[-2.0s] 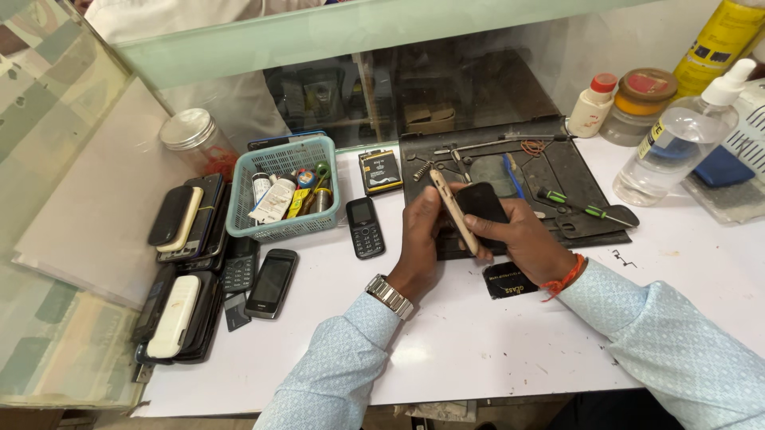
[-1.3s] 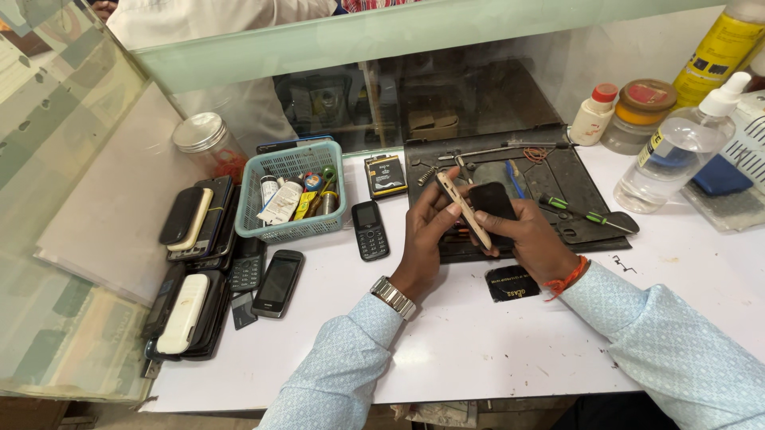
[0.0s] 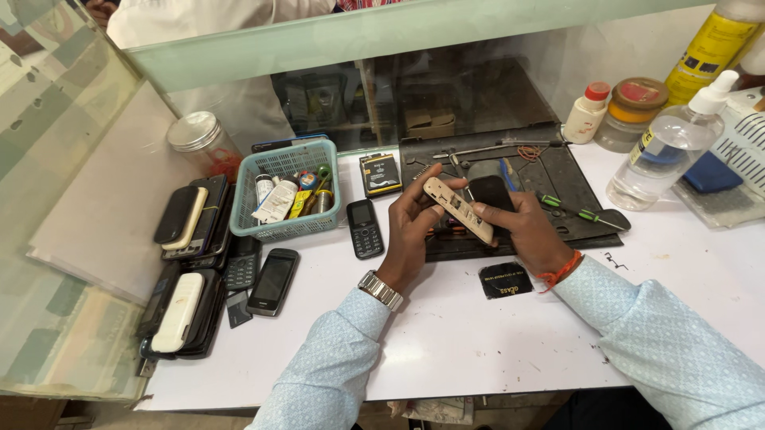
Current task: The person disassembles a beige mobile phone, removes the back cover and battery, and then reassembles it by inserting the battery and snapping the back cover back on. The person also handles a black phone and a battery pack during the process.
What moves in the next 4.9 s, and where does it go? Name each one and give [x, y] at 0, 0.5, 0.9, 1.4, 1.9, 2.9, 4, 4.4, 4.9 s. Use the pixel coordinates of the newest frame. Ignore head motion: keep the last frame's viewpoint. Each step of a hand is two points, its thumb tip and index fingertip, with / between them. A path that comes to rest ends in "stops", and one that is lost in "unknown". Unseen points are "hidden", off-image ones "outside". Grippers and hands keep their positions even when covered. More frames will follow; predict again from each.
beige mobile phone: [459, 211] [450, 217] [451, 226] [448, 218] [420, 193] [465, 219] [468, 222] [457, 215] [451, 209]
black phone back cover: [495, 208] [483, 211] [484, 220] [481, 216] [491, 222] [478, 279] stops
left hand: [439, 211]/[441, 164] [432, 221]/[436, 169] [433, 230]/[435, 177] [430, 219]/[429, 171] [405, 199]/[387, 162] [451, 225]/[447, 172] [449, 234]/[452, 178] [443, 231]/[439, 169] [434, 224]/[425, 165]
right hand: [478, 206]/[468, 212] [467, 215]/[462, 224] [468, 227]/[461, 228] [464, 219]/[460, 217] [472, 241]/[475, 209] [451, 260]/[459, 178] [453, 251]/[458, 187] [480, 219]/[480, 178] outside/[571, 427]

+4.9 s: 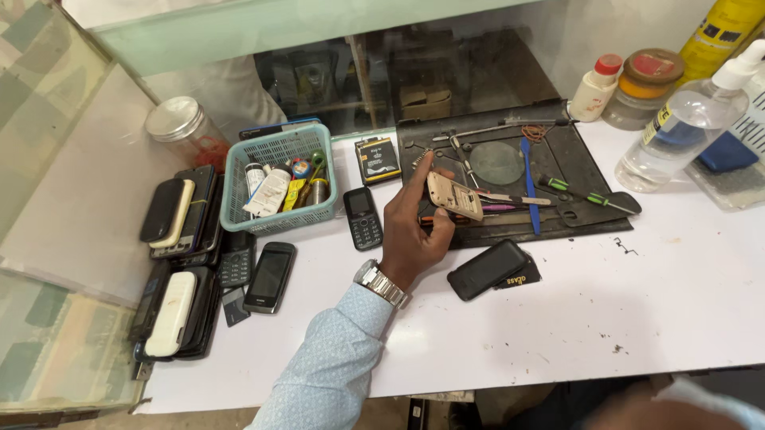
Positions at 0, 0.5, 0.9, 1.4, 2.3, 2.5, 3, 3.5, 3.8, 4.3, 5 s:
black phone back cover: [486, 269] [486, 269] [486, 269] [470, 259] [455, 295] stops
thin black card with gold lettering: [519, 276] [519, 276] [519, 276] [519, 276] [501, 263] [502, 263] [500, 263] [489, 265] [491, 267] [484, 235] [491, 203]
left hand: [437, 213]/[427, 151] [437, 210]/[427, 150] [436, 213]/[428, 151] [433, 210]/[424, 151] [433, 209]/[423, 150] [434, 210]/[425, 151] [432, 211]/[424, 151] [434, 210]/[425, 149] [435, 210]/[425, 150] [437, 210]/[427, 150] [446, 202]/[438, 162]

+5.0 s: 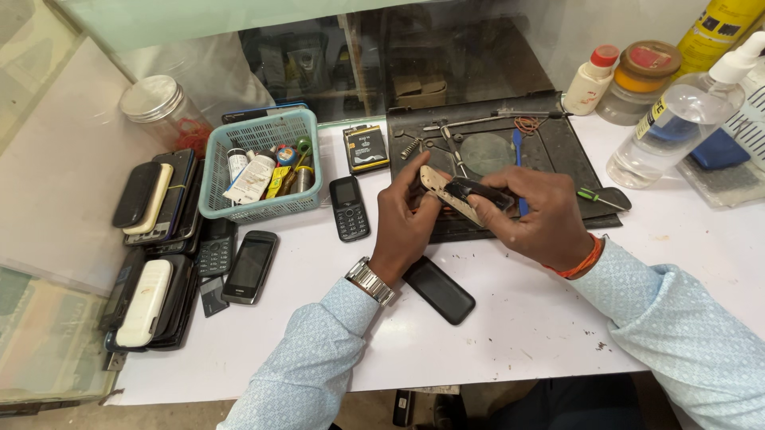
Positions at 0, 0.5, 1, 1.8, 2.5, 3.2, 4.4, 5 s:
thin black card with gold lettering: [478, 195] [470, 200] [473, 204] [481, 218] [475, 203] [488, 186] [488, 196] [488, 197]
left hand: [434, 194]/[427, 152] [431, 194]/[427, 155] [431, 193]/[425, 155] [428, 191]/[424, 153] [436, 192]/[428, 156] [453, 184]/[429, 137] [471, 211]/[431, 143] [473, 211]/[433, 143]
right hand: [474, 204]/[481, 190] [465, 209]/[472, 194] [463, 211]/[471, 202] [461, 220]/[465, 209] [463, 210]/[466, 199] [474, 188]/[476, 180] [470, 196]/[473, 192] [470, 194]/[472, 190]

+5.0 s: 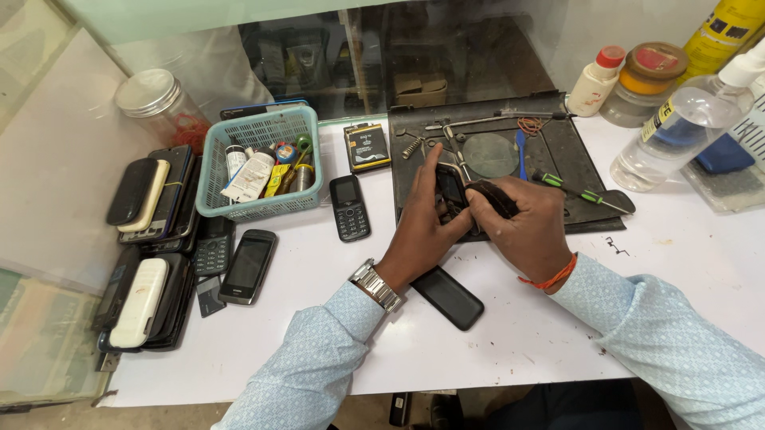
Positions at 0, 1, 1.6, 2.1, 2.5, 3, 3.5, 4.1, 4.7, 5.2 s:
beige mobile phone: [453, 197] [452, 198] [455, 199] [462, 201] [467, 205] [469, 207] [467, 210] [464, 205] [461, 202] [457, 201]
thin black card with gold lettering: [491, 198] [491, 167] [496, 181] [501, 180] [504, 182] [505, 183] [503, 188] [501, 181] [495, 183] [483, 186]
left hand: [475, 212]/[436, 142] [467, 207]/[433, 144] [470, 208]/[441, 146] [481, 220]/[456, 154] [487, 222]/[462, 154] [487, 227]/[463, 156] [484, 228]/[452, 153] [484, 221]/[450, 148] [484, 218]/[444, 147] [473, 214]/[444, 150]
right hand: [474, 195]/[476, 191] [480, 173]/[480, 140] [480, 181]/[485, 174] [482, 181]/[489, 180] [486, 180]/[493, 181] [488, 178]/[497, 182] [485, 184]/[496, 183] [481, 182]/[494, 182] [481, 186]/[497, 183] [471, 194]/[489, 190]

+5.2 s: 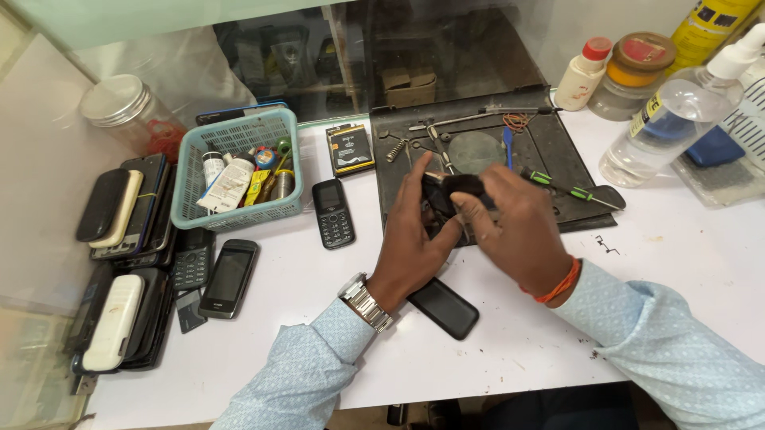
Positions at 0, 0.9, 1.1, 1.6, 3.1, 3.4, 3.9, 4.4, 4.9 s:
beige mobile phone: [442, 204] [439, 206] [432, 202] [427, 200] [461, 212] [460, 211] [459, 212] [454, 198] [430, 190]
thin black card with gold lettering: [467, 190] [464, 206] [463, 219] [468, 226] [479, 271] stops
left hand: [459, 217]/[428, 152] [437, 190]/[433, 165] [427, 183]/[423, 158] [437, 194]/[423, 162] [443, 221]/[460, 174] [446, 224]/[455, 169] [448, 226]/[450, 162] [439, 200]/[435, 162] [420, 187]/[413, 165]
right hand: [456, 197]/[474, 192] [455, 215]/[467, 209] [459, 223]/[465, 218] [458, 235]/[470, 224] [452, 241]/[449, 196] [450, 238]/[448, 196] [447, 236]/[446, 194] [450, 227]/[445, 185] [447, 241]/[457, 186]

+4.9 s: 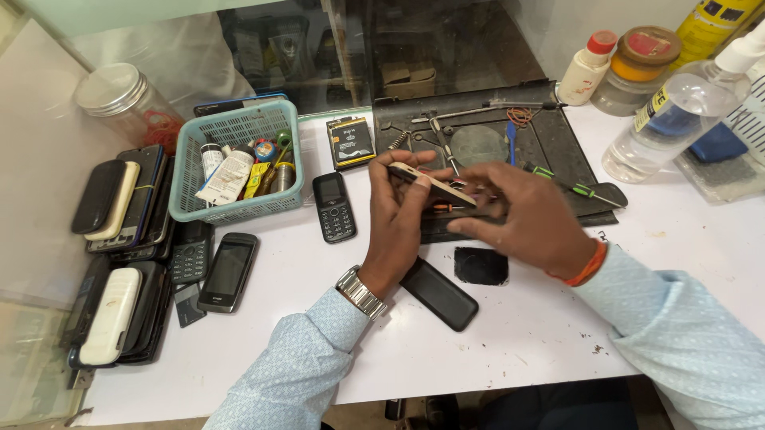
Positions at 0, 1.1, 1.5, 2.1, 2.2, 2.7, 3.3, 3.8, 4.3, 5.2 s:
beige mobile phone: [433, 184] [434, 187] [456, 195] stops
thin black card with gold lettering: [480, 265] [490, 201] [525, 169] [496, 190] [495, 191] [497, 201] [493, 210] [495, 209] [492, 212] [495, 206]
left hand: [423, 180]/[416, 158] [419, 177]/[415, 152] [448, 193]/[441, 164] [456, 202]/[446, 172] [456, 201]/[444, 171] [457, 201]/[444, 171] [457, 198]/[442, 168] [456, 196]/[451, 171] [457, 190]/[452, 176] [463, 195]/[447, 176]
right hand: [450, 235]/[461, 180] [483, 212]/[480, 195] [510, 177]/[530, 154] [485, 198]/[494, 181] [485, 198]/[492, 179] [486, 204]/[496, 194] [476, 212]/[483, 199] [474, 210]/[473, 194] [475, 213]/[474, 200] [477, 209]/[478, 195]

